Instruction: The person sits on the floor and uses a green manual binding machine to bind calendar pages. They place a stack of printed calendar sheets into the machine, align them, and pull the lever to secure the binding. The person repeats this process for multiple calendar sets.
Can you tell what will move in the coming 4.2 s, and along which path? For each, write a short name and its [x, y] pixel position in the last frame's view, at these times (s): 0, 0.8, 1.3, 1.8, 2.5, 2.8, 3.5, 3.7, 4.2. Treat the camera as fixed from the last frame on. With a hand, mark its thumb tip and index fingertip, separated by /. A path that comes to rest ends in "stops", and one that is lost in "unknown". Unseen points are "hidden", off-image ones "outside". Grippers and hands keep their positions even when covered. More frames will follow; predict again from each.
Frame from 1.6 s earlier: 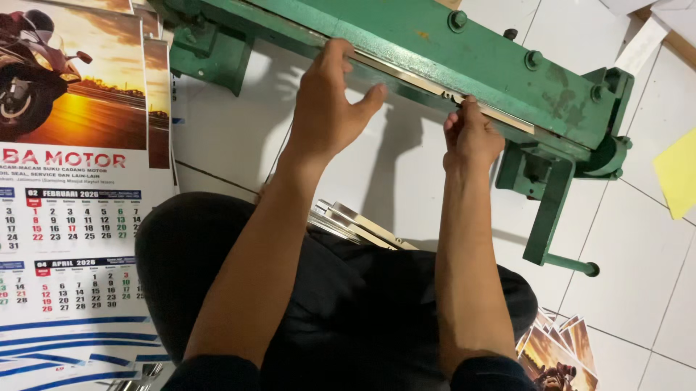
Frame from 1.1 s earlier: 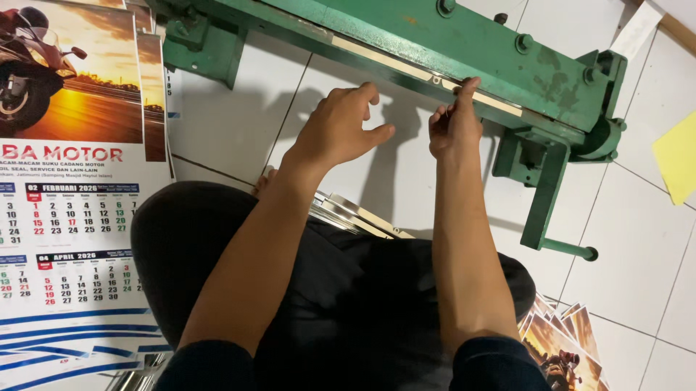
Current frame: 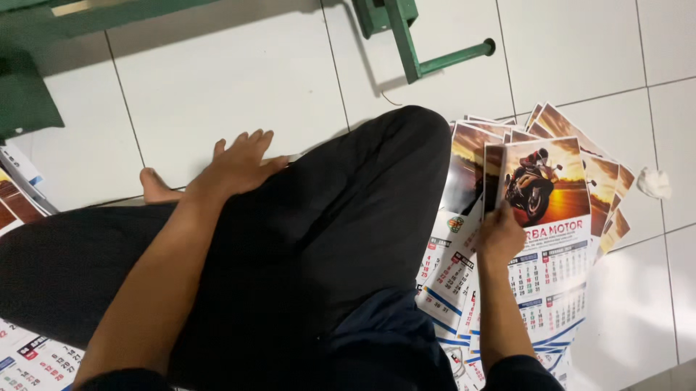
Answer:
motorcycle calendar set: [546, 239] [181, 208] [145, 166] [149, 69] outside outside outside outside outside
left hand: [290, 162]/[271, 139] [108, 115]/[66, 63] [106, 223]/[103, 197] [104, 100]/[82, 89] [81, 31]/[55, 21] [80, 29]/[48, 13] [77, 23]/[48, 9] stops
right hand: [498, 217]/[500, 210] [467, 91]/[559, 23] [413, 109]/[411, 98] [344, 32]/[350, 8] [324, 6]/outside [322, 2]/outside outside outside outside

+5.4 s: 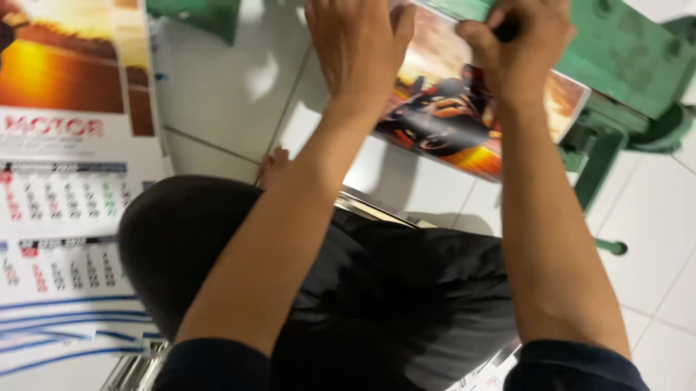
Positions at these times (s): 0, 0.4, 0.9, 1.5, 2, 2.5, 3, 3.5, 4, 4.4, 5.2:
motorcycle calendar set: [451, 109] [459, 106] [460, 102] [482, 101] [491, 105] [484, 106] [477, 106] [468, 108] [454, 105] stops
left hand: [408, 14]/[381, 9] [431, 28]/[405, 3] [434, 31]/outside [437, 35]/outside [419, 27]/outside [415, 26]/outside [411, 22]/outside [439, 32]/outside [377, 24]/[356, 2] [366, 18]/outside [373, 7]/outside
right hand: [453, 26]/[490, 34] [452, 36]/[490, 36] [572, 108]/[594, 112] [576, 104]/[591, 104] [578, 103]/[593, 121] [572, 106]/[590, 132] [597, 89]/[607, 108] [481, 60]/[506, 53] [485, 58]/[509, 55] stops

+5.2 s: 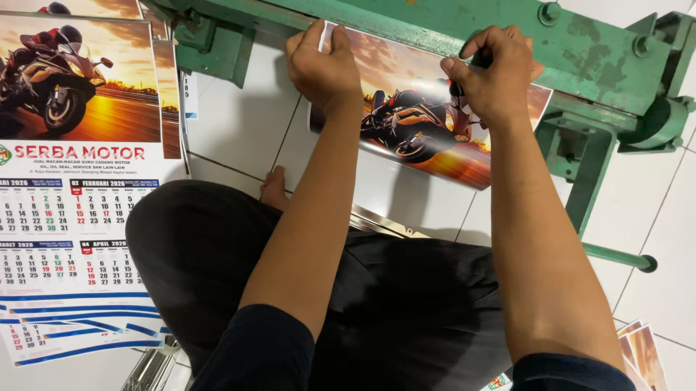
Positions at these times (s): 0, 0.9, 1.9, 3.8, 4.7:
green machine lever: [579, 217] [579, 217] [579, 217] hidden [537, 252]
motorcycle calendar set: [419, 111] [419, 113] [421, 111] [436, 77] [430, 77]
left hand: [337, 33]/[320, 22] [420, 59]/[404, 3] [437, 67]/[436, 41] [438, 93]/[431, 51] [420, 111]/[428, 60]
right hand: [445, 70]/[467, 62] [444, 66]/[465, 62] [555, 113]/[579, 105] unknown

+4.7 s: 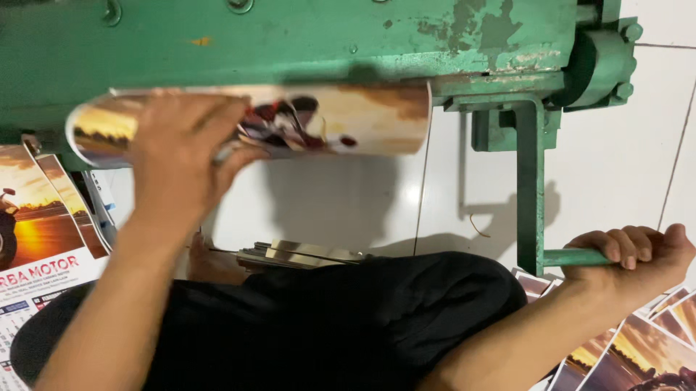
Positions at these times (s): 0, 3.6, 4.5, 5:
green machine lever: [531, 234] hidden [512, 292] [512, 292]
motorcycle calendar set: [266, 123] [312, 126] [299, 143] [166, 223]
left hand: [274, 161]/[251, 107] [318, 181]/[274, 101] [249, 175]/[237, 135] unknown

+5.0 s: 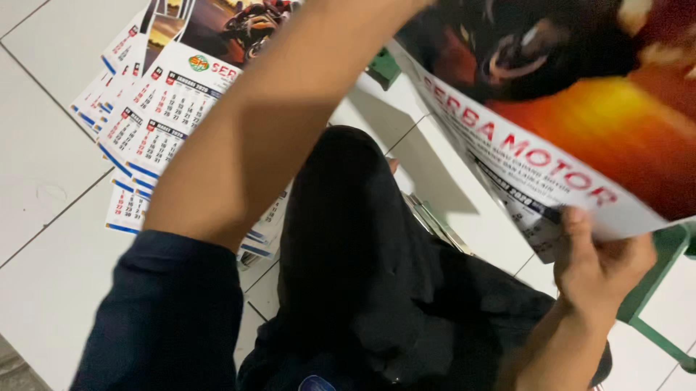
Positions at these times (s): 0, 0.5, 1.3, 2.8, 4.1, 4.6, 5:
motorcycle calendar set: [533, 125] [238, 99] stops
metal binding strip: hidden hidden hidden [491, 240] [574, 140] [571, 140] [567, 139]
bundle of metal strips: [435, 225] [435, 225] [426, 230] [450, 252] [450, 252] [450, 252] [461, 263]
right hand: [582, 213]/[600, 208] [332, 89]/[335, 63] [431, 252]/[453, 233] [476, 225]/[480, 224] [633, 246]/[600, 235] [570, 230]/[567, 228] [442, 250]/[460, 232]

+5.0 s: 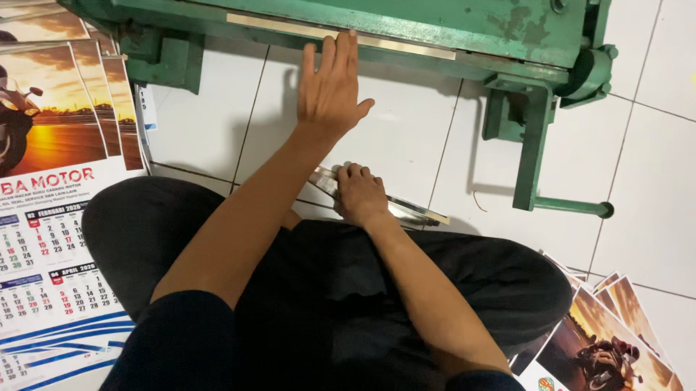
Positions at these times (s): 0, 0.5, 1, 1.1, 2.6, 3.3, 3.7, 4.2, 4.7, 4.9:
motorcycle calendar set: [593, 353] [593, 353] outside outside [347, 81] [373, 183] [367, 129] [362, 115] [368, 115] [369, 114]
bundle of metal strips: [375, 200] [324, 220] [340, 210] stops
left hand: [373, 105]/[352, 37] [388, 172]/[370, 117] [490, 223]/[481, 206] [579, 272]/[570, 253] [349, 54]/[387, 55] [193, 202]/[240, 196] [252, 83]/[253, 92] [243, 47]/[229, 21] [246, 39]/[236, 18] [246, 40]/[236, 19]
right hand: [337, 210]/[343, 181] [341, 227]/[355, 203] [529, 345]/[587, 360] [521, 343]/[553, 351] [640, 133]/[673, 113] [540, 238]/[528, 224] [504, 111]/[500, 125] [457, 78]/[475, 70] [452, 67]/[460, 63] [453, 68]/[461, 63]

